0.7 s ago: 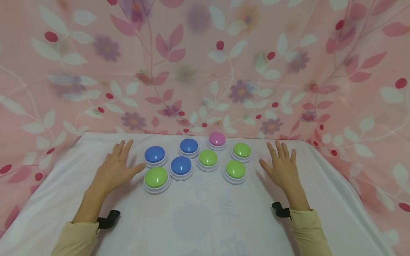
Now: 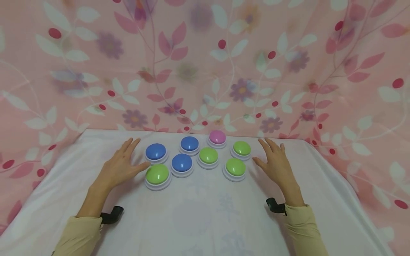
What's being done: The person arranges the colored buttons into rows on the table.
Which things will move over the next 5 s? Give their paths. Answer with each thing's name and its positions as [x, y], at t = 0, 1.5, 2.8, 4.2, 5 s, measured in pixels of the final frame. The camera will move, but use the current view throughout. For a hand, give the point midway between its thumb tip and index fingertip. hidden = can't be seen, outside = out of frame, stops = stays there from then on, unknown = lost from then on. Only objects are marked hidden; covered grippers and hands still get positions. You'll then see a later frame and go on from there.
left hand: [141, 151] [154, 162] [154, 173] [156, 179] [154, 183]
right hand: [256, 150] [207, 157] [161, 172] [163, 177] [162, 183]

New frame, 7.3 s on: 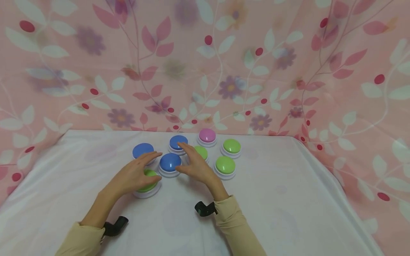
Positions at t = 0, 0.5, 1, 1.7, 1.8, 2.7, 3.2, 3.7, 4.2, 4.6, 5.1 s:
blue round button: [170, 164] [170, 164] [171, 164] [170, 164] [170, 164] [175, 164] [183, 176] [177, 178] stops
left hand: [159, 167] [162, 168] [163, 170] [163, 171] [163, 171] [167, 173] [174, 184] [169, 184] stops
right hand: [174, 156] [171, 160] [171, 164] [170, 164] [170, 164] [175, 165] [183, 177] [177, 179] stops

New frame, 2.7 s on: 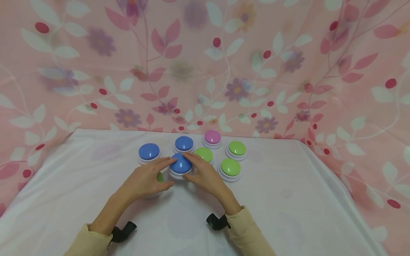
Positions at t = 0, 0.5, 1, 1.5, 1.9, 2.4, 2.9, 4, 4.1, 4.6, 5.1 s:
blue round button: [181, 165] [189, 177] [183, 179] [183, 181] stops
left hand: [173, 173] [180, 185] [175, 184] [175, 187] [175, 187] [176, 187] [176, 185] [197, 161] stops
right hand: [180, 166] [189, 178] [183, 180] [183, 182] [183, 183] [183, 183] [183, 183] [204, 154] [203, 153] [200, 151] [198, 154]

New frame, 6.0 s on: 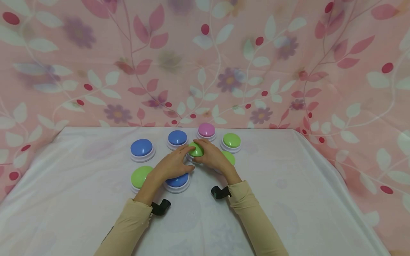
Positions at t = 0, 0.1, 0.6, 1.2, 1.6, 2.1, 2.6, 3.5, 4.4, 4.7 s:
green round button: [197, 151] [196, 151] [197, 150] [203, 151] [208, 162] [204, 173] [203, 176] stops
left hand: [193, 158] [193, 158] [192, 156] [196, 159] [200, 171] [199, 178] [198, 179] [200, 181] [202, 172] [207, 165]
right hand: [191, 150] [191, 151] [192, 149] [197, 151] [202, 163] [199, 173] [198, 176] [199, 178] [209, 164] [225, 153]

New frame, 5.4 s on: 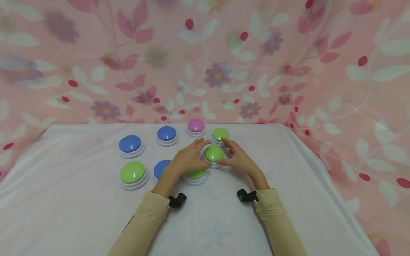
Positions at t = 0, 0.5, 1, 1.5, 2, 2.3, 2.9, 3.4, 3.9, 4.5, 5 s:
green round button: [214, 155] [215, 155] [215, 155] [215, 155] [218, 152] [222, 152] [225, 167] stops
left hand: [210, 154] [211, 157] [211, 157] [211, 156] [214, 155] [218, 158] [221, 174] [220, 176] [219, 174] stops
right hand: [219, 150] [215, 156] [214, 155] [215, 155] [219, 152] [222, 152] [226, 167] stops

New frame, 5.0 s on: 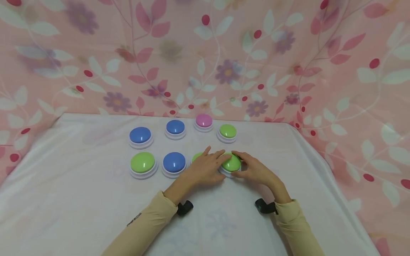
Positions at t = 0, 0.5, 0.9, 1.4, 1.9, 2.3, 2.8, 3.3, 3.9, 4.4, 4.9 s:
blue round button: [140, 137] [140, 137] [140, 137] [140, 137] [140, 137] [140, 136] [138, 137] [138, 137] [141, 133] [141, 131] [144, 166]
left hand: [227, 167] [221, 157] [200, 140] [162, 128] [139, 135] [136, 139] [135, 138] [136, 138] [137, 133] [133, 135] [133, 174]
right hand: [231, 164] [230, 158] [221, 140] [180, 126] [154, 127] [140, 133] [138, 137] [138, 137] [138, 132] [139, 133] [142, 168]

